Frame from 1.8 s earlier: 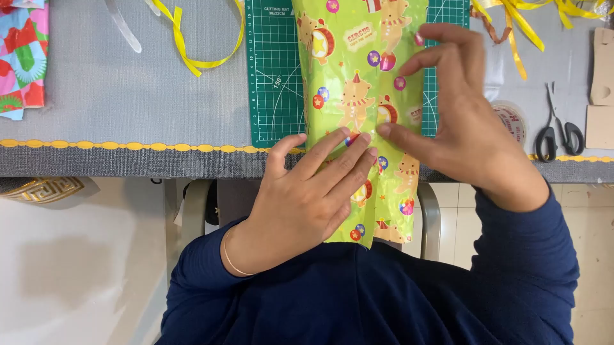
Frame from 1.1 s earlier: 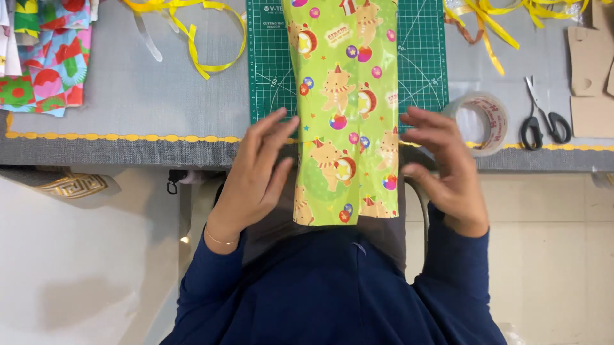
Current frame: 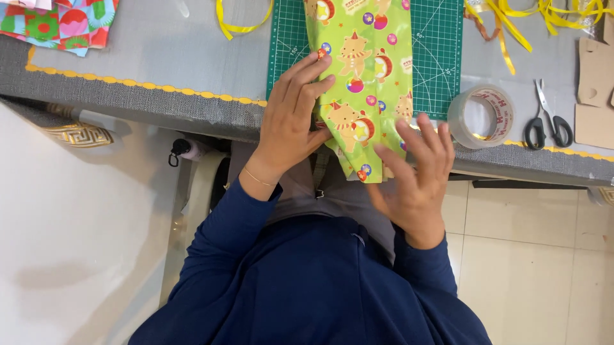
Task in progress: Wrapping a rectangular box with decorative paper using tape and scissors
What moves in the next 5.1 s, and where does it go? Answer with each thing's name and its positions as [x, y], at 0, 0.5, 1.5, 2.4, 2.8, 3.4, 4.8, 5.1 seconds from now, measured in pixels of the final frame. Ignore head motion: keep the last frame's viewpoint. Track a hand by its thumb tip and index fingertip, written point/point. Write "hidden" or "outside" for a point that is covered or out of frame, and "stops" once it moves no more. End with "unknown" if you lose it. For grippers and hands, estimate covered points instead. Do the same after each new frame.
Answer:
left hand: [348, 116]/[334, 82] [337, 118]/[334, 82] [367, 107]/[408, 91] [359, 101]/[390, 82] [363, 153]/[315, 81] [382, 111]/[402, 103] [387, 161]/[420, 163] [372, 146]/[418, 127]
right hand: [365, 168]/[378, 147] [374, 150]/[376, 139] [383, 148]/[392, 146] [385, 148]/[399, 137] [375, 144]/[423, 113] [393, 147]/[399, 153] [368, 148]/[395, 143] [366, 147]/[401, 132]

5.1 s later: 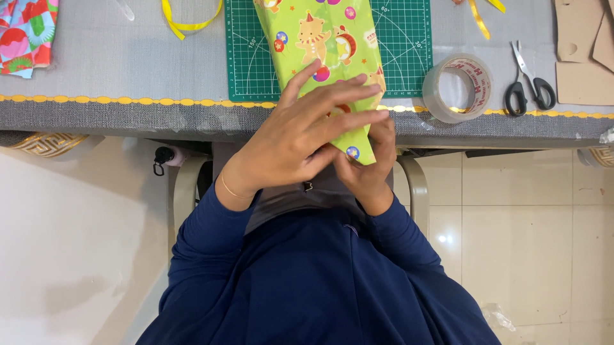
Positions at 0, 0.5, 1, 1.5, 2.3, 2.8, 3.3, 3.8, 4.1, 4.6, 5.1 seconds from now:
box wrapped in green patterned paper: [324, 44] [324, 45] [328, 43] [333, 36] [335, 37] [336, 37] [334, 40] [338, 42] stops
left hand: [341, 139]/[381, 116] [339, 87]/[365, 69] [352, 162]/[352, 165] [325, 113]/[355, 94] [309, 115]/[327, 92] [314, 123]/[324, 108] [313, 104]/[315, 92] [313, 84]/[322, 80] [325, 103]/[340, 84] [326, 100]/[346, 83] [322, 114]/[347, 91]
right hand: [339, 140]/[370, 121] [350, 137]/[357, 134] [330, 151]/[341, 132] [345, 142]/[336, 136] [341, 173]/[339, 169] [354, 105]/[358, 100] [326, 146]/[349, 128] [331, 151]/[345, 147] [330, 146]/[340, 147] [324, 147]/[337, 132] [345, 121]/[342, 132]

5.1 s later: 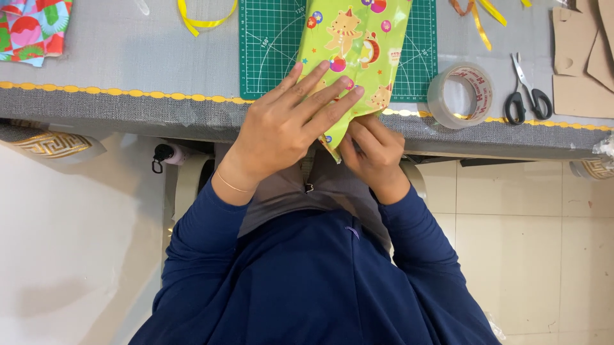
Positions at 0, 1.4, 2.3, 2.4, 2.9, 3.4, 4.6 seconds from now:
box wrapped in green patterned paper: [353, 43] [356, 43] [351, 41] [351, 41] [349, 42] [347, 43] [334, 47]
left hand: [333, 112]/[358, 91] [347, 170]/[338, 101] [332, 85]/[348, 77] [328, 83]/[347, 77] [343, 118]/[347, 80] [332, 107]/[334, 65] [308, 106]/[340, 80]
right hand: [352, 121]/[348, 132] [343, 110]/[341, 115] [327, 140]/[346, 135] [327, 137]/[342, 148] [350, 142]/[368, 138] [347, 151]/[358, 149] [328, 144]/[336, 145]

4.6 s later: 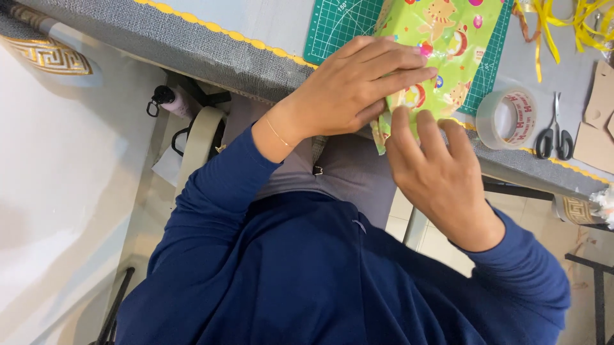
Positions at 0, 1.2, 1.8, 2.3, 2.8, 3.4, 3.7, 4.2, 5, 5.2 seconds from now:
box wrapped in green patterned paper: [441, 36] [452, 41] [457, 39] [452, 39] [450, 39] [448, 37] [447, 37] [446, 36] [451, 37] [447, 40]
left hand: [379, 90]/[433, 72] [417, 75]/[451, 77] [418, 91]/[424, 94] [421, 90]/[412, 99] [418, 94]/[413, 109] [407, 105]/[423, 107] [417, 103]/[412, 106] [404, 98]/[429, 96] [414, 138]/[385, 119] [418, 110]/[386, 81]
right hand: [402, 134]/[404, 137] [414, 142]/[438, 139] [403, 143]/[430, 142] [406, 151]/[422, 154] [413, 161]/[426, 172] [407, 148]/[424, 153] [403, 146]/[408, 149] [441, 137]/[430, 124] [439, 148]/[459, 141] [437, 152]/[447, 144]

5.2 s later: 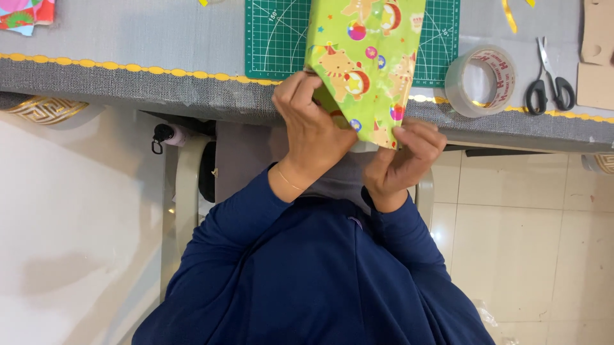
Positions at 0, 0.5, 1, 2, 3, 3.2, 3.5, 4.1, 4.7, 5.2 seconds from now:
box wrapped in green patterned paper: [367, 25] [386, 23] [382, 21] [389, 25] [384, 45] [388, 58] [392, 60] [384, 54] stops
left hand: [368, 100]/[319, 81] [383, 102]/[328, 72] [325, 111]/[315, 101] [342, 112]/[342, 77] [344, 132]/[309, 87] [339, 122]/[321, 83] [339, 116]/[317, 71] [345, 119]/[328, 83] [324, 132]/[325, 89] [333, 120]/[326, 82]
right hand: [388, 139]/[398, 129] [388, 149]/[398, 137] [391, 118]/[409, 120] [383, 107]/[365, 108] [391, 176]/[427, 154] [387, 175]/[424, 115] [381, 133]/[440, 99] [362, 126]/[386, 111] [410, 109]/[409, 103] [400, 95]/[391, 105]

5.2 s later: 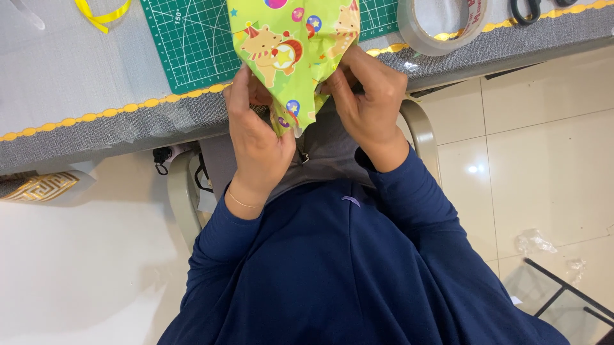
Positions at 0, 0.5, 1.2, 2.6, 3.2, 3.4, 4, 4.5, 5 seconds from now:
box wrapped in green patterned paper: [294, 17] [289, 14] [278, 7] [231, 18] [250, 11] [249, 12] [259, 13] [263, 11] outside
left hand: [278, 108]/[244, 74] [259, 96]/[283, 91] [302, 150]/[290, 149] [180, 197]/[214, 166] [220, 56]/[233, 44] [246, 82]/[256, 80] [245, 88]/[248, 104] [266, 126]/[241, 116] [280, 118]/[286, 108]
right hand: [331, 61]/[328, 74] [327, 64]/[333, 63] [338, 41]/[331, 36] [259, 91]/[251, 91] [280, 80]/[279, 92] [305, 84]/[285, 88] [277, 99]/[289, 112] [271, 93]/[272, 103] [279, 70]/[259, 76]

